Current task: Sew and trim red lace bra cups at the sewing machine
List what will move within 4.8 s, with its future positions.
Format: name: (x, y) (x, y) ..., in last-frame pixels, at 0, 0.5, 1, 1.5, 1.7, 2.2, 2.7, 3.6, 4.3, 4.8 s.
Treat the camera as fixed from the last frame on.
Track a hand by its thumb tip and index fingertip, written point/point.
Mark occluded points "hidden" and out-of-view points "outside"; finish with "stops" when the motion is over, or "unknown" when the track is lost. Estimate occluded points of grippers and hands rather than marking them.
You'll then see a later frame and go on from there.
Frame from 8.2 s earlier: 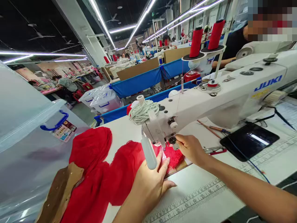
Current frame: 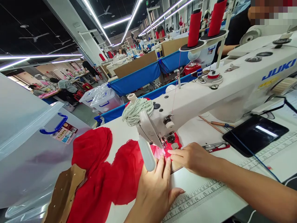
red lace bra cup: (168, 149) (167, 148) (166, 147) (166, 147) (166, 147) (166, 146) (165, 146) (164, 145) (162, 143) (156, 146)
left hand: (184, 190)/(169, 160) (182, 189)/(168, 159) (179, 181)/(167, 156) (182, 188)/(168, 158) (182, 188)/(169, 157) (177, 178)/(166, 153) (183, 184)/(166, 156) (181, 178)/(164, 154) (178, 174)/(166, 149) (155, 154)/(158, 149)
right hand: (183, 156)/(178, 162) (180, 156)/(178, 161) (182, 156)/(178, 160) (183, 159)/(179, 162) (183, 158)/(180, 162) (184, 156)/(179, 159) (185, 158)/(179, 162) (184, 156)/(178, 158) stops

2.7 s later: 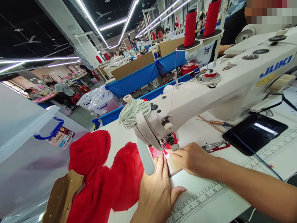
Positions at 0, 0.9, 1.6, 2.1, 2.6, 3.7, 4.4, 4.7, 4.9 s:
red lace bra cup: (165, 147) (164, 146) (161, 145) (156, 148) hidden (161, 187) (159, 182) stops
left hand: (185, 187)/(166, 157) (182, 180)/(164, 155) (179, 176)/(165, 151) (155, 156)/(157, 151) unknown
right hand: (186, 159)/(180, 163) (184, 157)/(178, 159) (182, 157)/(175, 157) (182, 154)/(177, 158) (178, 157)/(172, 162) (180, 174)/(173, 172) (172, 178)/(169, 170) (172, 178)/(169, 171) (173, 176)/(171, 172)

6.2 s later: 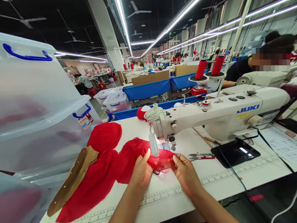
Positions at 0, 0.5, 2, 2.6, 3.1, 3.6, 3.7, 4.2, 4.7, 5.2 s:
red lace bra cup: (161, 160) (163, 169) (163, 173) (163, 173) (164, 170) (163, 170) (163, 169) (163, 170) (163, 165) (162, 164)
red-handled thread snips: (202, 157) (202, 157) (170, 161) (172, 162) (170, 173) (175, 163) (178, 160) (169, 160) (187, 156) (186, 156)
left hand: (154, 150)/(153, 151) (161, 156)/(164, 158) (162, 158)/(167, 161) (161, 157)/(166, 160) (163, 157)/(166, 158) (164, 158)/(168, 159) (163, 157)/(168, 156) (162, 157)/(167, 157) (159, 155)/(159, 153) (158, 155)/(156, 151)
right hand: (173, 155)/(173, 157) (165, 161)/(165, 158) (174, 160)/(168, 157) (169, 163)/(168, 161) (177, 163)/(167, 163) (173, 161)/(169, 162) (173, 161)/(170, 159) (172, 162)/(170, 158) (178, 157)/(181, 162) (172, 159)/(183, 163)

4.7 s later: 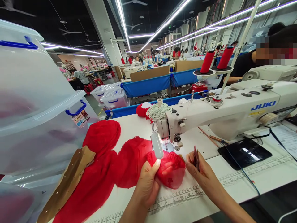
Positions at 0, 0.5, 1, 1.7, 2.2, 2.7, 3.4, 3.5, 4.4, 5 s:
red lace bra cup: (169, 169) (167, 168) (167, 166) (168, 171) (164, 203) (152, 186) (167, 190) (167, 185) (173, 187) (170, 185)
red-handled thread snips: (196, 159) (194, 159) (194, 160) (193, 159) (205, 178) (199, 159) (204, 157) stops
left hand: (164, 158)/(163, 155) (162, 157)/(160, 153) (161, 158)/(157, 153) (161, 157)/(159, 159) (146, 202)/(146, 195) (152, 167)/(153, 167) (145, 175)/(146, 170) (156, 185)/(146, 170) (173, 208)/(180, 206) (156, 170)/(158, 179)
right hand: (186, 160)/(189, 165) (179, 162)/(191, 166) (181, 160)/(190, 165) (183, 163)/(189, 169) (186, 187)/(198, 188) (201, 164)/(200, 160) (186, 174)/(187, 185) (184, 174)/(192, 188) (190, 213)/(184, 207) (186, 216)/(186, 211)

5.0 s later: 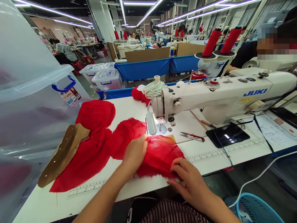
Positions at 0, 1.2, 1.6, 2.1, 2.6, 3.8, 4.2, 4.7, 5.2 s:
red lace bra cup: (160, 158) (150, 191) (139, 159) (138, 161) (139, 159) (147, 162) (167, 167) (165, 165) (163, 164)
flat red lace fabric piece: (127, 136) (127, 136) (127, 136) (127, 136) (127, 136) (124, 140) (123, 152) (127, 155) (133, 147)
left hand: (148, 146)/(149, 154) (135, 178)/(128, 191) (131, 138)/(125, 146) (123, 127)/(121, 124) (129, 123)/(129, 123) (126, 130)/(125, 125) (121, 142)/(123, 141) (117, 158)/(121, 154) (121, 152)/(130, 142)
right hand: (171, 180)/(171, 176) (173, 177)/(168, 177) (159, 147)/(154, 147) (157, 155)/(154, 150) (160, 157)/(153, 148) (163, 152)/(160, 145) (182, 152)/(180, 147) (181, 156)/(179, 145) (186, 164)/(177, 143)

